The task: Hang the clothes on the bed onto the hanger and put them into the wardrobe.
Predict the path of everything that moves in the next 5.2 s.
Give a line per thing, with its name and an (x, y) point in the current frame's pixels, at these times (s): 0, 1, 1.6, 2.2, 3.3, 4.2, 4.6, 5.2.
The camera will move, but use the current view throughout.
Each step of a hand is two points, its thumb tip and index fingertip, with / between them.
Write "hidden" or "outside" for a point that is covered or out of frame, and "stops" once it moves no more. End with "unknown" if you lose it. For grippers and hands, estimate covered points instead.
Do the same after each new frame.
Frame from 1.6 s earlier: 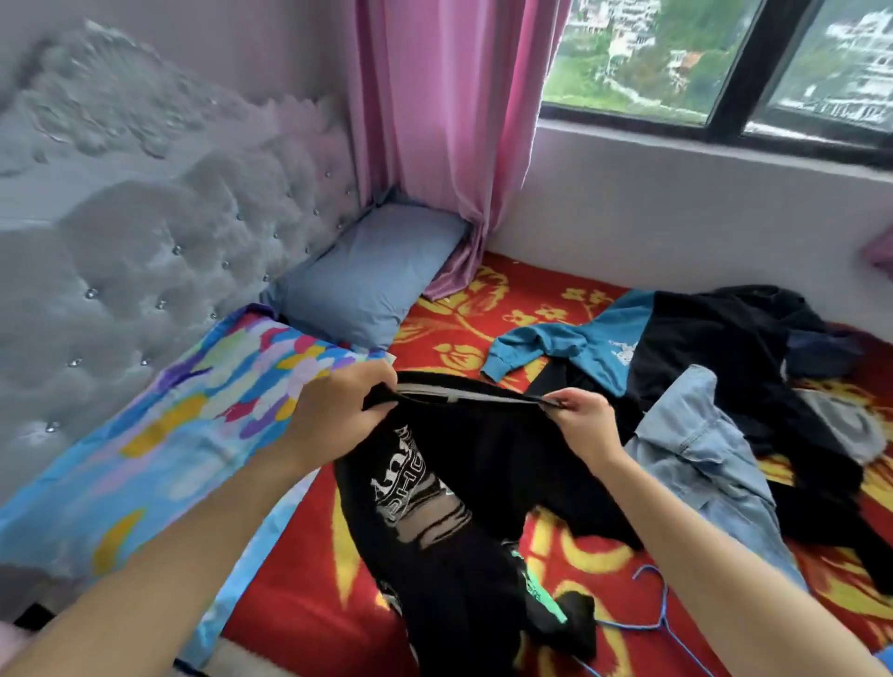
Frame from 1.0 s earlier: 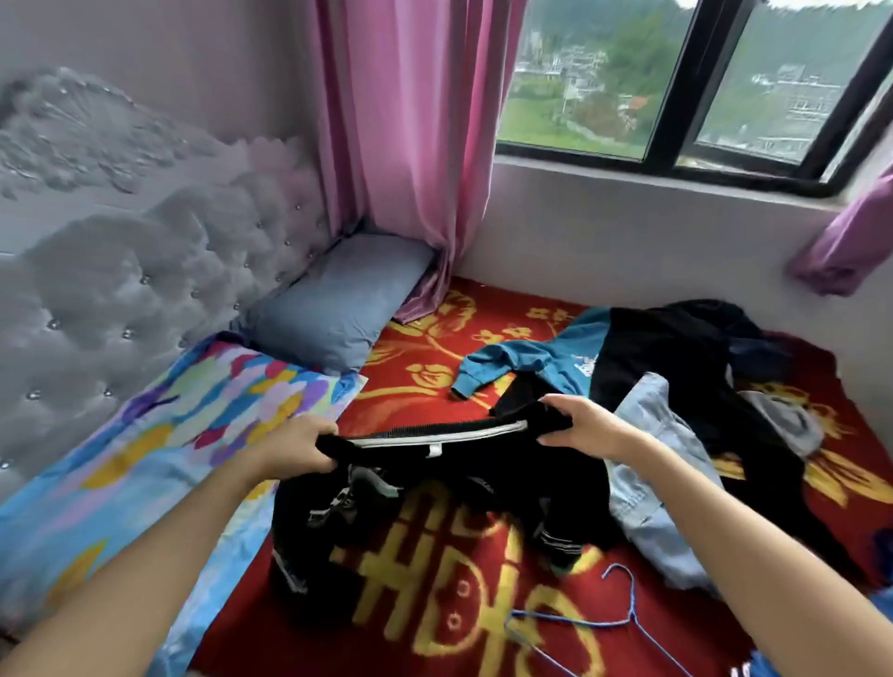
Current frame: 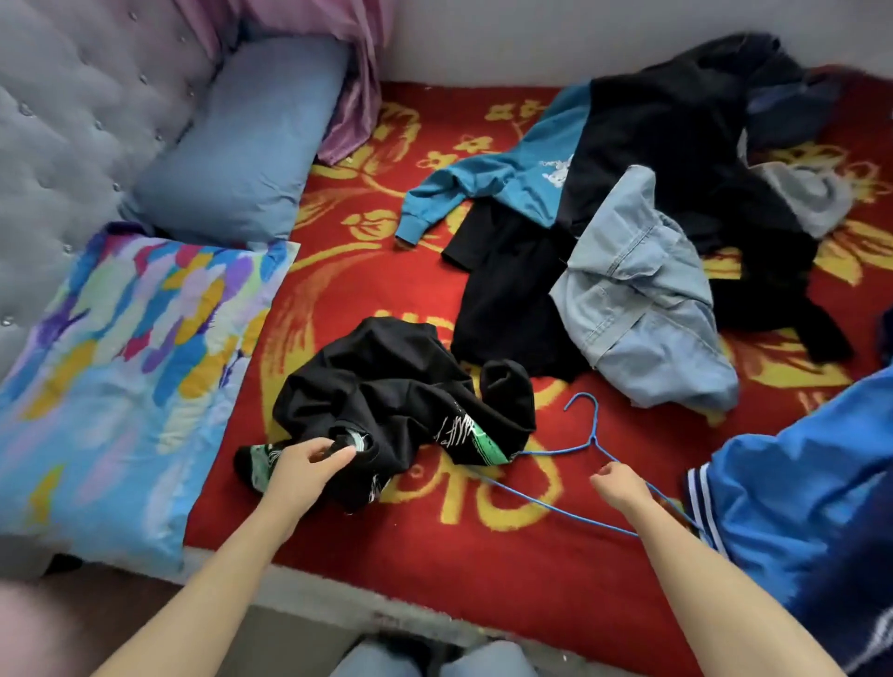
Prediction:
black printed sweatshirt: (391, 405) (414, 410) (372, 429) (263, 491) (103, 559) (57, 617) (135, 581) (119, 478)
blue wire hanger: (586, 468) (587, 479) (620, 419) (353, 301) (317, 241) (296, 368) (297, 358) (295, 329)
left hand: (356, 446)/(351, 455) (367, 487)/(377, 498) (283, 475)/(289, 465) (120, 394)/(136, 397) outside outside outside/(44, 319) (88, 361)/outside
right hand: (592, 482)/(593, 492) (579, 462)/(601, 501) (543, 408)/(550, 416) (328, 236)/(345, 285) (283, 112)/(246, 137) (244, 292)/(349, 238) (209, 280)/(351, 322) (241, 172)/(362, 271)

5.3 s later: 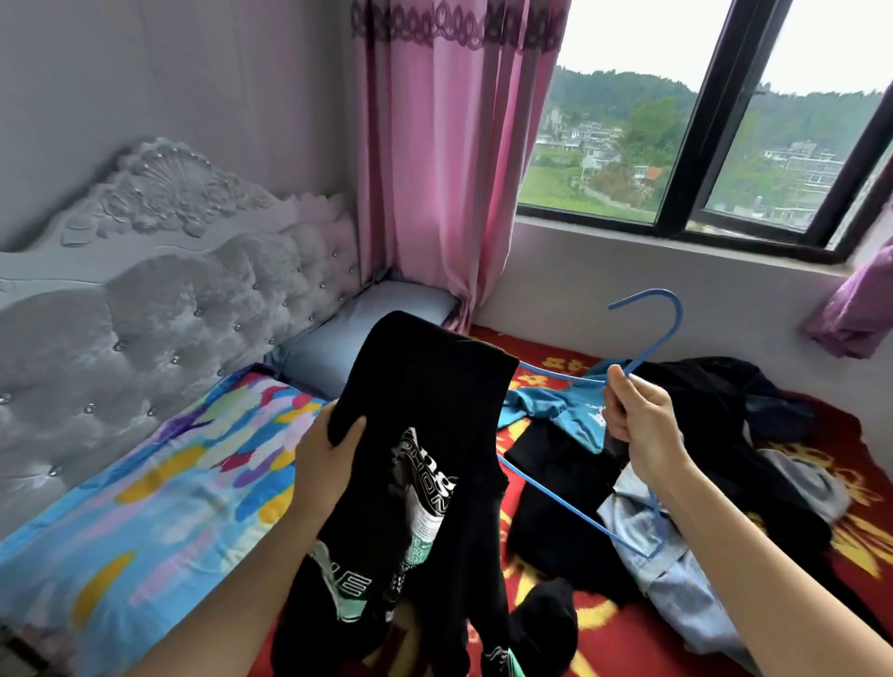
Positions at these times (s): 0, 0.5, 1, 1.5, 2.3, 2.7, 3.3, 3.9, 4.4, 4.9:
black printed sweatshirt: (412, 496) (413, 458) (462, 474) (439, 491) (424, 456) (444, 476) (471, 485) (447, 490) (426, 480) (387, 507)
blue wire hanger: (586, 426) (613, 433) (602, 411) (545, 408) (477, 281) (420, 325) (526, 314) (489, 281) (502, 261) (406, 306)
left hand: (365, 417)/(351, 402) (404, 285)/(419, 264) (466, 328)/(440, 344) (497, 354)/(485, 355) (408, 281)/(424, 271) (360, 348)/(377, 323) (344, 356)/(368, 348) (370, 324)/(383, 315) (352, 280)/(351, 289) (232, 280)/(224, 295)
right hand: (602, 363)/(624, 404) (656, 365)/(671, 408) (622, 354)/(639, 407) (555, 329)/(551, 387) (545, 477)/(530, 468) (629, 405)/(627, 413) (578, 339)/(590, 345) (555, 299)/(574, 329) (629, 313)/(651, 356) (460, 323)/(462, 378)

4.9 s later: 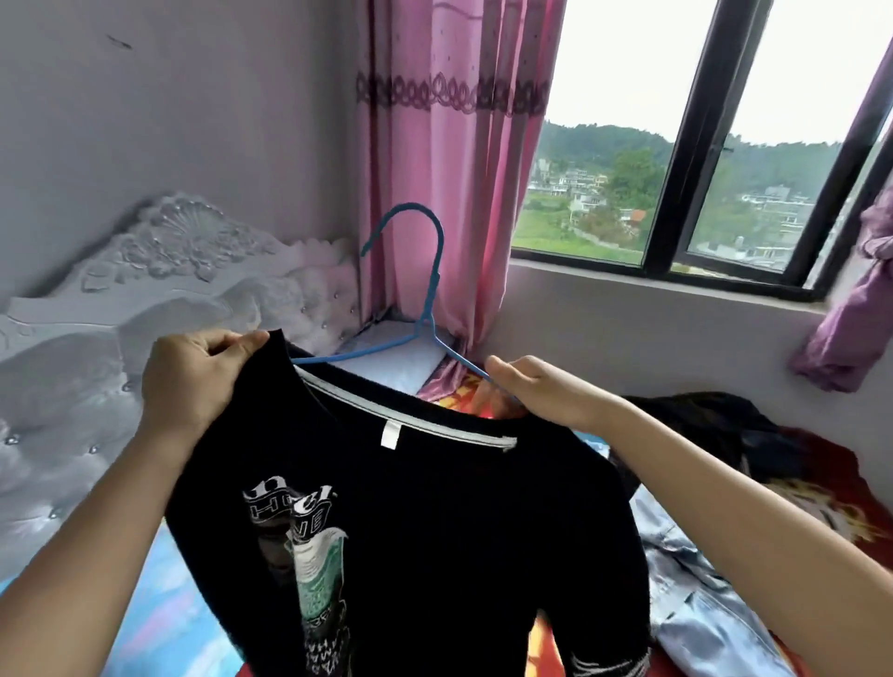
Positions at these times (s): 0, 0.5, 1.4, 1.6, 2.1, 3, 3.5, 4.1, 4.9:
black printed sweatshirt: (405, 537) (291, 639) hidden hidden hidden hidden hidden hidden hidden
blue wire hanger: (421, 349) (273, 405) hidden hidden hidden hidden hidden hidden hidden
left hand: (266, 327)/(257, 340) outside unknown
right hand: (471, 365)/(473, 415) (334, 416)/(371, 439) unknown

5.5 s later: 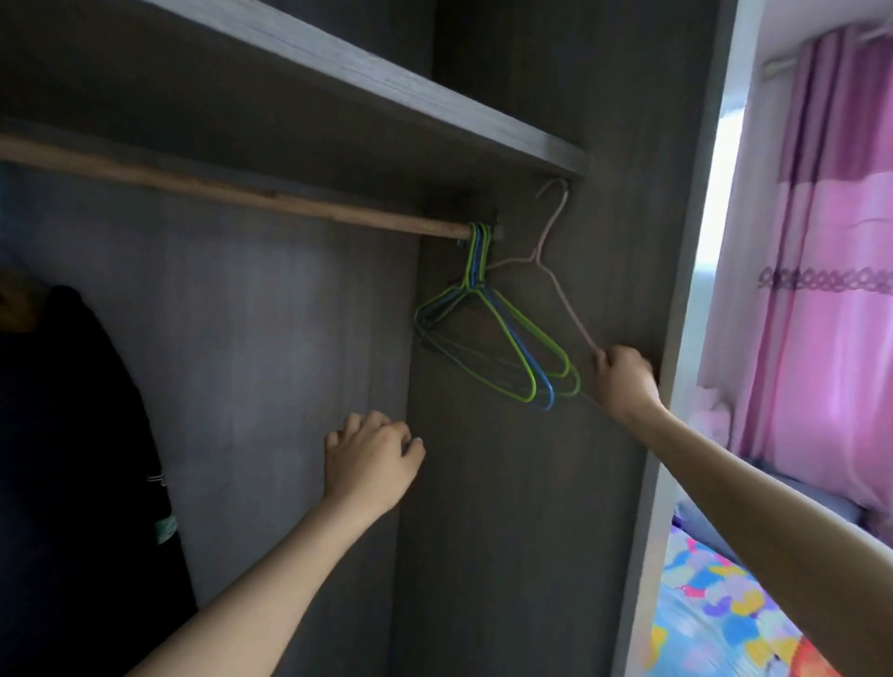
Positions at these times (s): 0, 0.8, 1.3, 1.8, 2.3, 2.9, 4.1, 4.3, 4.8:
pink wire hanger: (544, 293) (763, 561) outside hidden outside outside outside stops
left hand: (419, 428)/(409, 431) outside/(648, 526) outside outside outside outside outside outside outside
right hand: (599, 351)/(596, 371) outside unknown

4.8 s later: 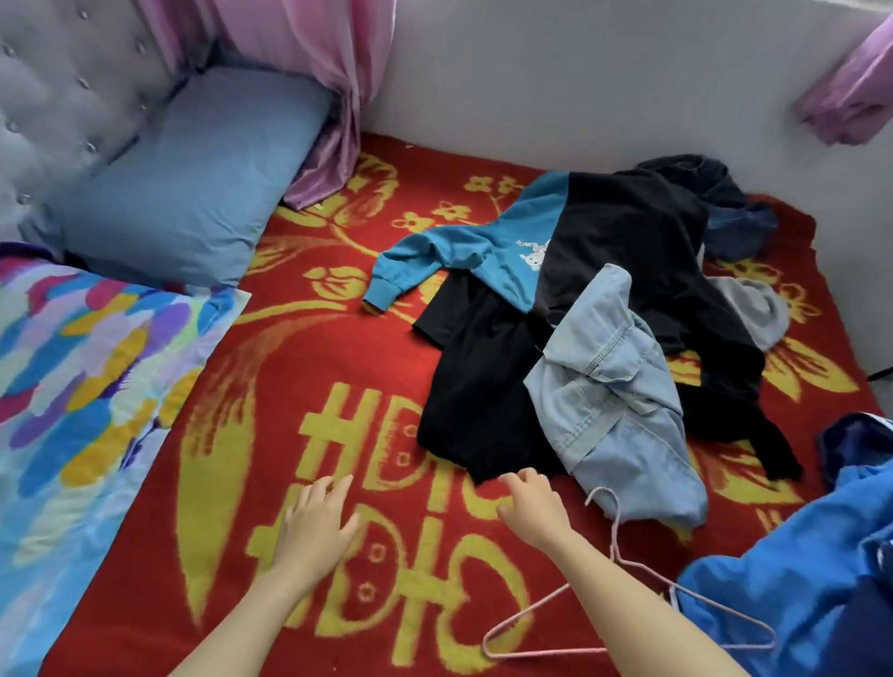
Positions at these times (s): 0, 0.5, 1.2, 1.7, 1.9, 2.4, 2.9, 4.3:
plain black long-sleeved top: (481, 384) (481, 384) (505, 383) (602, 549) (591, 598) (502, 591) outside outside
left hand: (361, 502)/(347, 463) (355, 508)/(344, 479) (458, 506)/(421, 440) (605, 603)/(546, 484) (567, 544)/(573, 523) unknown
right hand: (503, 502)/(500, 473) (501, 472)/(500, 427) (563, 444)/(548, 437) (596, 482)/(577, 493) (612, 423)/(564, 411) unknown

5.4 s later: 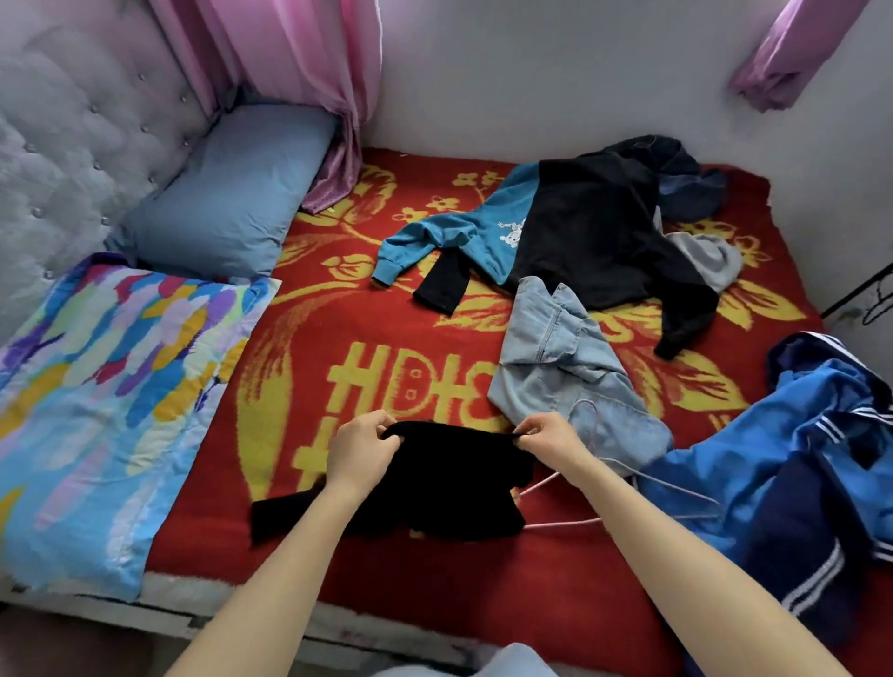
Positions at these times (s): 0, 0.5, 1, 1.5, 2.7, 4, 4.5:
pink wire hanger: (614, 482) (617, 472) (612, 469) (681, 364) (621, 280) (551, 372) (626, 348)
plain black long-sleeved top: (440, 482) (477, 472) (482, 449) (473, 466) (372, 431) (356, 388) (351, 342)
left hand: (395, 432)/(400, 436) (448, 443)/(446, 443) (439, 443)/(442, 441) (442, 426)/(441, 430) (379, 281)/(382, 267) (357, 333)/(289, 269) (252, 193)/(261, 127)
right hand: (517, 444)/(509, 441) (623, 469)/(619, 474) (583, 453)/(595, 458) (629, 342)/(646, 356) (635, 194)/(628, 237) (599, 308)/(588, 337) (684, 300)/(681, 324)

